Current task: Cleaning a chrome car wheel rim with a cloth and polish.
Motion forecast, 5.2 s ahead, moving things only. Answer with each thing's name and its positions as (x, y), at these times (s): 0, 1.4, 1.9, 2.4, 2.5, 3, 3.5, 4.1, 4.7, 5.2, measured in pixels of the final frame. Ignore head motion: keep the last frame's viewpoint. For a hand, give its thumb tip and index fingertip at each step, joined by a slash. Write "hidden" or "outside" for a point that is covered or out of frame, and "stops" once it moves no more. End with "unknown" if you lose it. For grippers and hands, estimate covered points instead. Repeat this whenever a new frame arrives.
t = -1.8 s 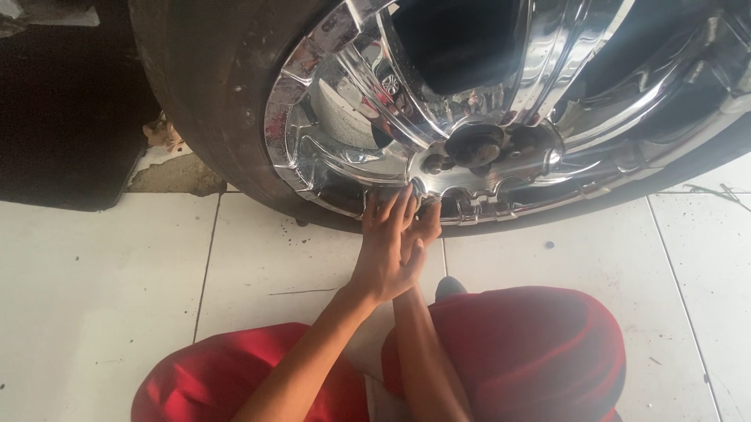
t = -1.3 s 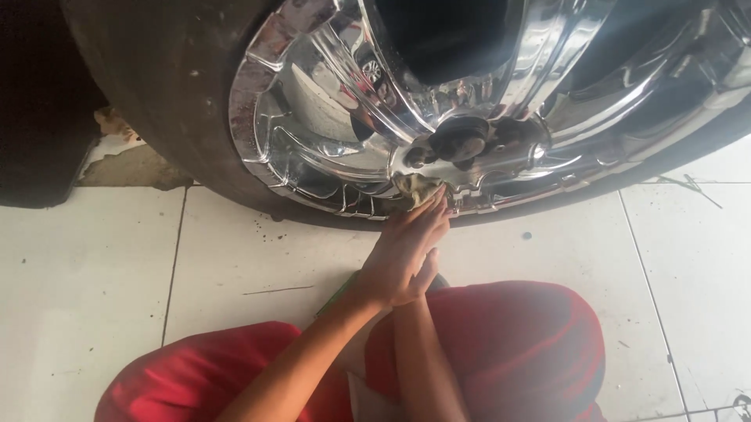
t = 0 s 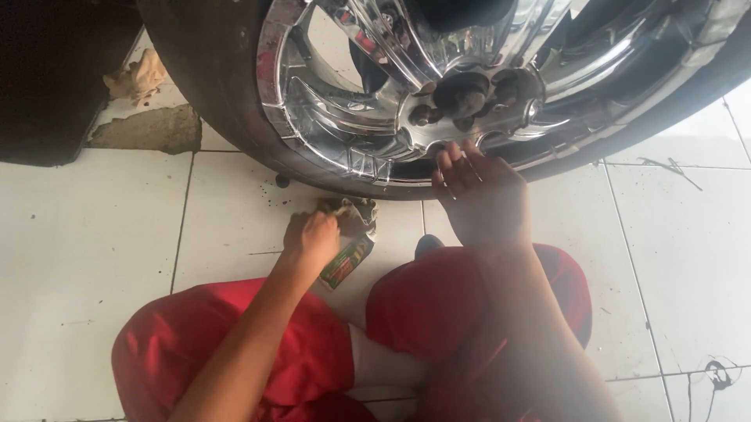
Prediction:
small dirty beige cloth: (350, 217) (343, 196) stops
green polish tube with white nozzle: (346, 261) (403, 218) (406, 219) (406, 218) (393, 218) (367, 210) (368, 209) (372, 214) (366, 214) (372, 257)
left hand: (341, 224)/(334, 221) (408, 216)/(422, 212) (410, 218)/(423, 206) (410, 217)/(420, 206) (400, 213)/(408, 202) (375, 200)/(377, 193) (376, 197)/(381, 200) (380, 199)/(385, 200) (375, 204)/(377, 197) (383, 252)/(379, 250)
right hand: (485, 163)/(467, 143) (417, 215)/(418, 195) (418, 216)/(420, 199) (434, 208)/(430, 186) (450, 201)/(435, 184) (464, 180)/(455, 173) (472, 173)/(450, 160) (448, 174)/(434, 165) (461, 184)/(435, 172) (473, 170)/(435, 160)

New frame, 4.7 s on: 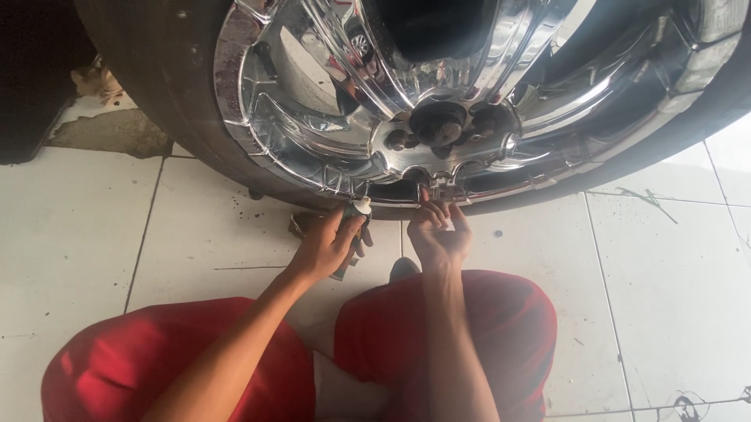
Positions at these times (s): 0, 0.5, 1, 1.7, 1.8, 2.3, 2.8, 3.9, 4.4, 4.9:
small dirty beige cloth: (305, 226) (305, 226) (305, 226) (340, 240) (340, 240) (347, 239) (344, 244) (484, 160) (569, 120) (612, 147)
green polish tube with white nozzle: (351, 232) (359, 272) (371, 294) stops
left hand: (362, 219)/(365, 211) (371, 265)/(367, 262) (343, 245)/(354, 223) (328, 255)/(334, 236) (326, 253)/(335, 232) (326, 258)/(335, 236) (323, 259)/(331, 238) (421, 198)/(420, 197) (427, 212)/(422, 201) (417, 219)/(414, 202)
right hand: (453, 201)/(428, 187) (466, 186)/(428, 175) (442, 188)/(419, 176) (386, 202)/(417, 178) (386, 200)/(431, 175) (388, 197)/(418, 174) (415, 196)/(409, 177) (597, 250)/(575, 229) (455, 218)/(447, 203) (469, 185)/(420, 181)

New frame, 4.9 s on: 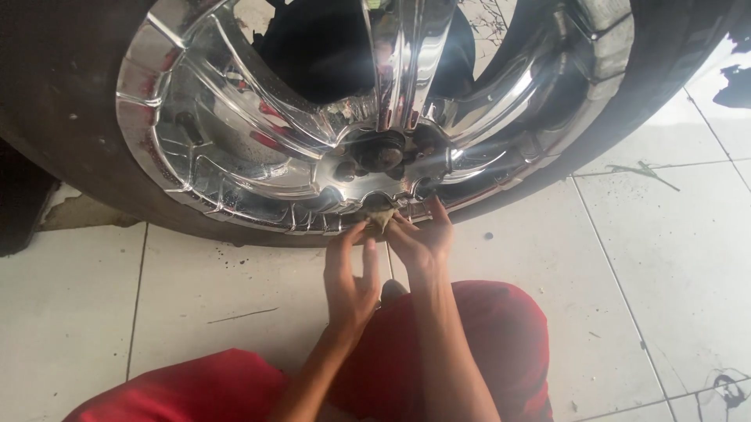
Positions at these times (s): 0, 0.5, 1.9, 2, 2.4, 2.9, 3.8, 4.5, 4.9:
small dirty beige cloth: (379, 217) (379, 215) (374, 215) (371, 213) (373, 211) (386, 214) (380, 214) (373, 211) (365, 212)
left hand: (371, 245)/(366, 227) (322, 284)/(320, 265) (342, 290)/(341, 271) (347, 291)/(344, 269) (355, 292)/(350, 277) (339, 287)/(339, 271) (343, 285)/(349, 275) (341, 287)/(343, 276) (333, 283)/(341, 271)
right hand: (431, 195)/(383, 198) (425, 190)/(374, 195) (418, 202)/(381, 202) (409, 210)/(385, 204) (343, 221)/(354, 210) (341, 222)/(370, 204) (348, 222)/(363, 203) (334, 218)/(362, 192) (355, 227)/(352, 218)

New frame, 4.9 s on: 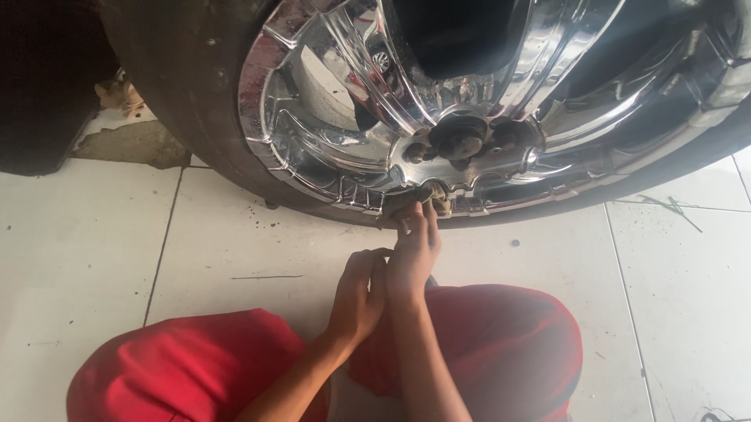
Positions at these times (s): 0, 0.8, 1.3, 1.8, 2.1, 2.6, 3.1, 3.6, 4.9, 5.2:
small dirty beige cloth: (420, 202) (430, 212) (437, 213) (445, 207) (443, 205) (433, 206) (435, 211) (445, 207) (451, 244) (454, 222)
left hand: (379, 265)/(386, 255) (393, 279)/(398, 263) (396, 279)/(401, 261) (392, 278)/(399, 260) (391, 279)/(396, 259) (385, 272)/(389, 254) (389, 266)/(393, 250) (446, 203)/(440, 192) (440, 219)/(453, 217) (438, 221)/(453, 210)
right hand: (409, 215)/(405, 206) (482, 218)/(443, 205) (488, 206)/(444, 204) (493, 212)/(444, 202) (494, 215)/(451, 193) (501, 222)/(456, 200) (501, 218)/(466, 209) (500, 220)/(465, 210) (547, 228)/(523, 211) (551, 226)/(530, 208)

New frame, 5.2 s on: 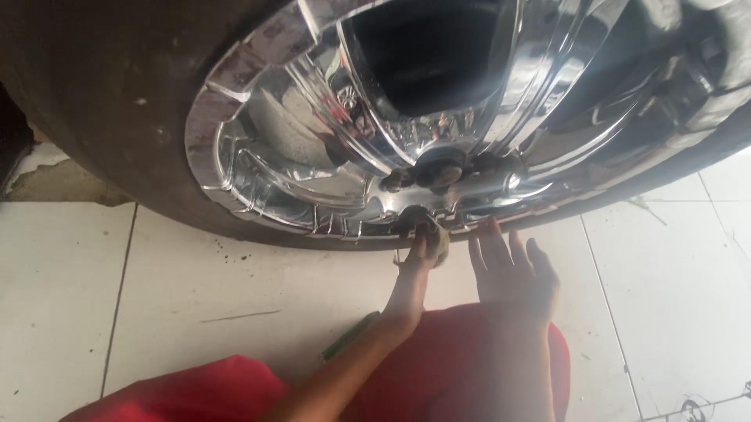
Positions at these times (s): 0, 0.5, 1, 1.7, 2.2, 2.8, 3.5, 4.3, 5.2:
left hand: (417, 243)/(431, 228) (444, 262)/(445, 249) (433, 249)/(434, 239) (448, 264)/(439, 223) (426, 242)/(429, 223) (419, 244)/(428, 238) (421, 234)/(433, 222) (414, 237)/(422, 221) (419, 236)/(431, 222)
right hand: (533, 248)/(510, 226) (536, 251)/(511, 228) (537, 260)/(514, 240) (537, 254)/(514, 237) (528, 249)/(503, 230) (438, 238)/(463, 207) (544, 254)/(533, 241) (561, 251)/(547, 230) (533, 221)/(521, 186)

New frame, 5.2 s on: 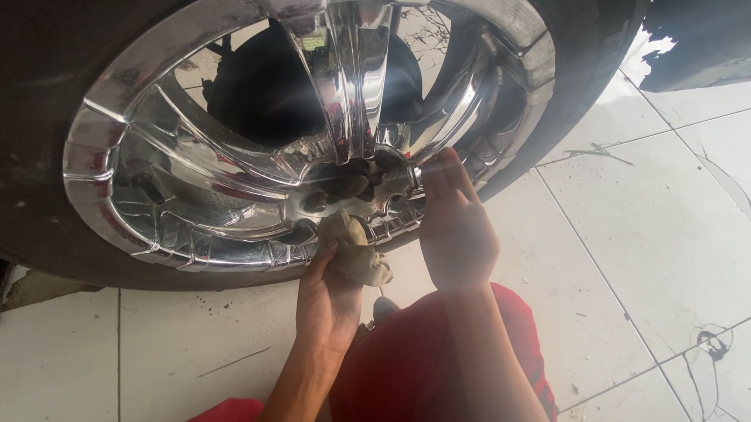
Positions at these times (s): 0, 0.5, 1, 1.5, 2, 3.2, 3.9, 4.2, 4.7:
small dirty beige cloth: (353, 249) (353, 245) (359, 243) (253, 364) (286, 345) hidden hidden hidden hidden
green polish tube with white nozzle: hidden hidden hidden (337, 381) (337, 381) (298, 338) (291, 352) (292, 354) (286, 359)
left hand: (331, 243)/(346, 227) (334, 243)/(343, 218) (337, 248)/(345, 225) (285, 302)/(268, 326) (332, 346)/(329, 333) (297, 313)/(310, 305) (293, 327)/(308, 319) (291, 335)/(306, 316) (291, 332)/(310, 327)
right hand: (443, 198)/(426, 168) (446, 190)/(452, 147) (464, 186)/(475, 133) (437, 161)/(462, 119) (436, 199)/(449, 146) (307, 324)/(302, 289) (303, 335)/(279, 308) (302, 336)/(277, 311) (306, 340)/(280, 320)

